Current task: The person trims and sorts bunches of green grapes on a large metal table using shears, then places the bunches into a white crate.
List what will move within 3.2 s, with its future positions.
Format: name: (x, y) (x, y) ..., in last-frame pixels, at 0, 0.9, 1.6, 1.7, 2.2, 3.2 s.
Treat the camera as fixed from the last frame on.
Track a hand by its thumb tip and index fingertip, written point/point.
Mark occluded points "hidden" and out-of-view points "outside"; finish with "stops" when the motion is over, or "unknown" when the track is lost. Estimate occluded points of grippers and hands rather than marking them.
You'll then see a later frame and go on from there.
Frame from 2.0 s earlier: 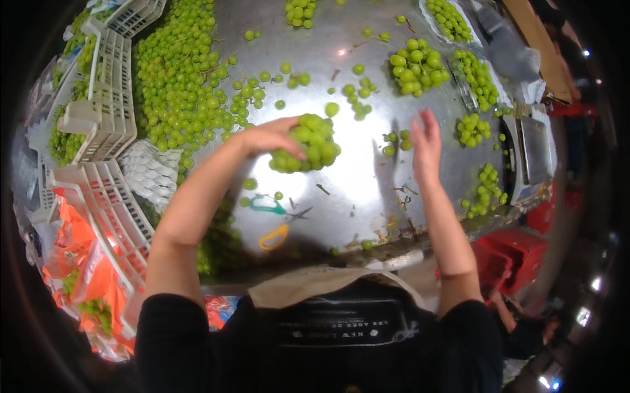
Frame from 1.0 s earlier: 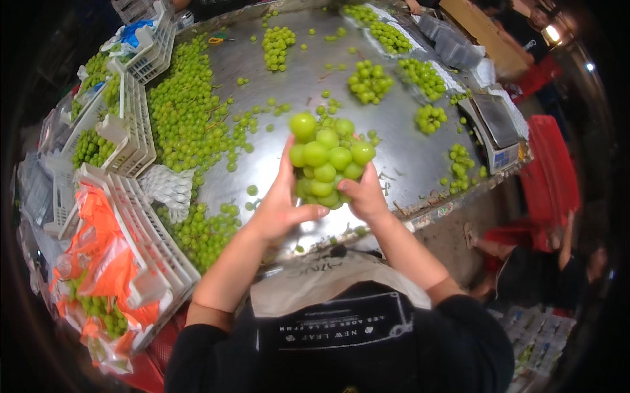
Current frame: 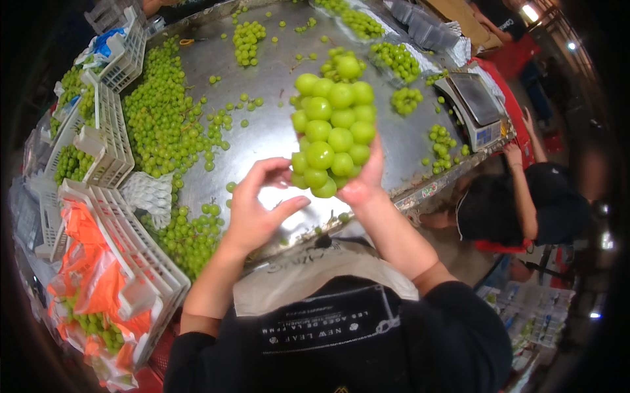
large compact green grape bunch: (332, 133) (324, 127) (338, 133) (336, 132) (316, 136) (276, 141)
left hand: (303, 200)/(284, 161) (285, 142)/(292, 121) (299, 166)/(285, 143) (300, 163)/(288, 140) (284, 145)/(265, 109) (233, 142)/(264, 124)
right hand: (370, 116)/(323, 105) (375, 108)/(314, 100) (382, 113)/(322, 104) (379, 115)/(321, 106) (360, 117)/(316, 110) (309, 160)/(316, 126)

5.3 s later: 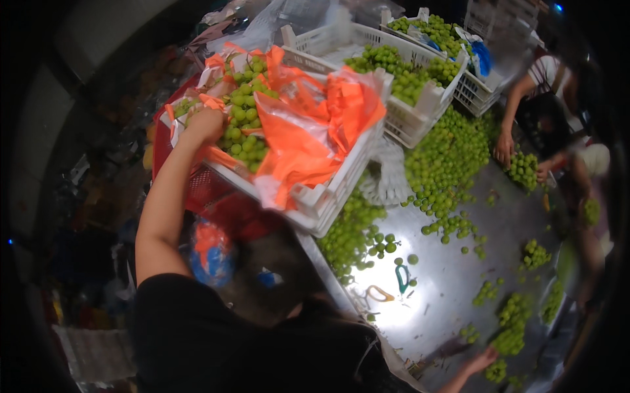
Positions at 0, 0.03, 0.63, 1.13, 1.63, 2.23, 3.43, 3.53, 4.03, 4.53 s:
long loose green grape bunch: (247, 103) (248, 103) (237, 91) (478, 211) (459, 297) (451, 309) stops
shears with yellow and teal handles: (396, 291) (396, 291) (396, 291) (396, 291) (396, 291) (396, 291) (426, 312) (428, 312) (425, 309) (418, 314)
left hand: (216, 127)/(218, 125) (217, 127)/(218, 125) (220, 61)/(216, 60) (482, 159)/(478, 147) (431, 317)/(430, 316) (379, 285)/(399, 279) (437, 322)/(424, 318) (439, 322)/(425, 317) (432, 318)/(422, 313) (424, 319)/(416, 318)
right hand: (491, 348)/(496, 349) (489, 347)/(495, 347) (472, 329)/(484, 324) (439, 323)/(457, 319) (451, 338)/(463, 336) (442, 331)/(448, 336) (432, 336)/(437, 335) (431, 336)/(437, 335) (432, 336)/(439, 334) (436, 336)/(447, 330)

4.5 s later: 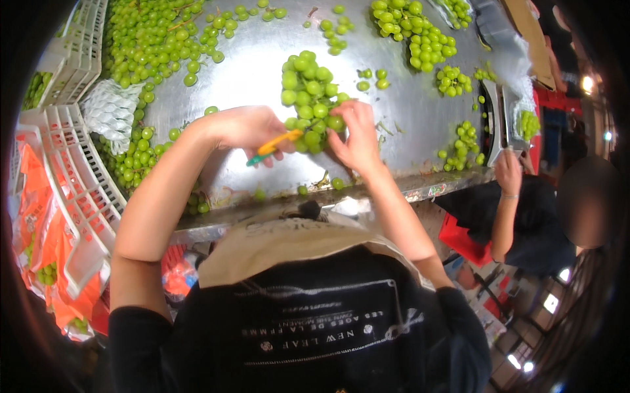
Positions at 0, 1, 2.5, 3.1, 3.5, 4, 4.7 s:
shears with yellow and teal handles: (281, 145) (302, 114) (292, 168) (317, 174) (318, 168) (262, 183) (235, 204)
left hand: (286, 147)/(284, 152) (315, 112)/(299, 122) (289, 170)/(291, 170) (321, 158)/(315, 169) (323, 156)/(317, 165) (248, 182)/(250, 169) (338, 192)/(345, 154)
right hand: (334, 130)/(336, 113) (334, 128)/(332, 111) (347, 147)/(366, 122) (336, 146)/(336, 151) (337, 148)/(338, 151) (351, 150)/(362, 132) (381, 127)/(347, 124)

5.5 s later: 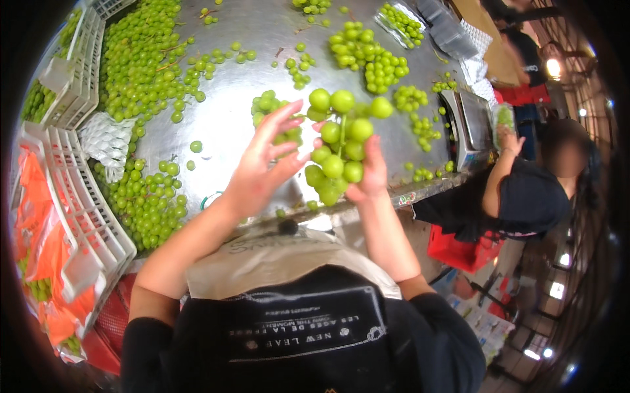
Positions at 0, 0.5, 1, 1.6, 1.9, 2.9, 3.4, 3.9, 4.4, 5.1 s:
long loose green grape bunch: (275, 116) (275, 116) (275, 116) (275, 116) (275, 116) (275, 116) (294, 115) (274, 109) (315, 107) (326, 123)
small green grape cluster: (341, 143) (281, 121) (278, 111) (314, 132) (310, 149) (401, 103) stops
left hand: (305, 153)/(301, 107) (265, 96)/(300, 87) (276, 108)/(290, 86) (300, 85)/(308, 67) (307, 104)/(319, 96) (239, 123)/(236, 117) (274, 103)/(271, 99) (249, 109)/(277, 90) (282, 110)/(306, 93) (306, 107)/(319, 90)
right hand: (379, 133)/(331, 112) (402, 145)/(337, 108) (328, 143)/(323, 106) (344, 136)/(313, 101) (338, 151)/(300, 119) (363, 125)/(378, 110) (318, 124)/(295, 115) (358, 90)/(292, 111) (392, 148)/(339, 76) (376, 119)/(327, 95)

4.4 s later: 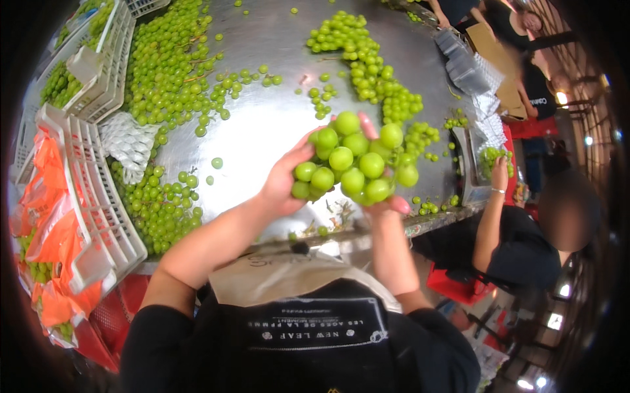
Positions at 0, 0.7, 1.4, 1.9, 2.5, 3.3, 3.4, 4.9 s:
long loose green grape bunch: (354, 160) (354, 167) (340, 170) (327, 172) (331, 163) (330, 160) (330, 159) (346, 160)
left hand: (310, 143)/(330, 128) (334, 145)/(347, 132) (309, 173)/(318, 153) (310, 162)/(311, 147) (296, 185)/(300, 164) (287, 194)/(289, 170) (297, 194)/(294, 170) (302, 183)/(295, 165)
right hand: (405, 190)/(364, 116) (392, 158)/(349, 132) (386, 160)/(343, 135) (387, 157)/(340, 133) (390, 154)/(350, 133) (395, 152)/(359, 131) (396, 149)/(360, 129) (412, 158)/(376, 131)

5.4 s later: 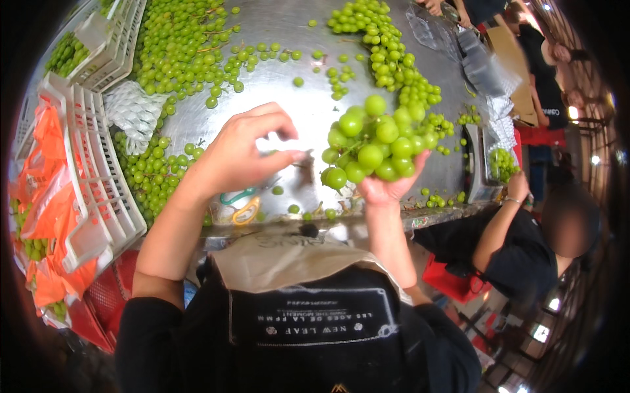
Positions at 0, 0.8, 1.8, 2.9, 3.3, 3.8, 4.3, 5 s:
long loose green grape bunch: (377, 142) (383, 143) (386, 147) (386, 152) (382, 153) (379, 154) (377, 160) (371, 157)
shears with yellow and teal handles: (246, 203) (246, 203) (244, 164) (295, 189) (295, 189) (294, 187) (290, 188) (290, 174)
left hand: (290, 158)/(286, 142) (222, 192)/(225, 173) (236, 167)/(250, 152) (279, 203)/(292, 167) (277, 202)/(289, 175) (280, 203)/(295, 164) (271, 206)/(283, 170) (269, 194)/(280, 159)
right hand: (432, 151)/(396, 116) (435, 149)/(401, 116) (438, 157)/(406, 123) (442, 162)/(403, 121) (439, 164)/(400, 122) (435, 167)/(393, 123) (437, 174)/(395, 125) (425, 169)/(387, 125)

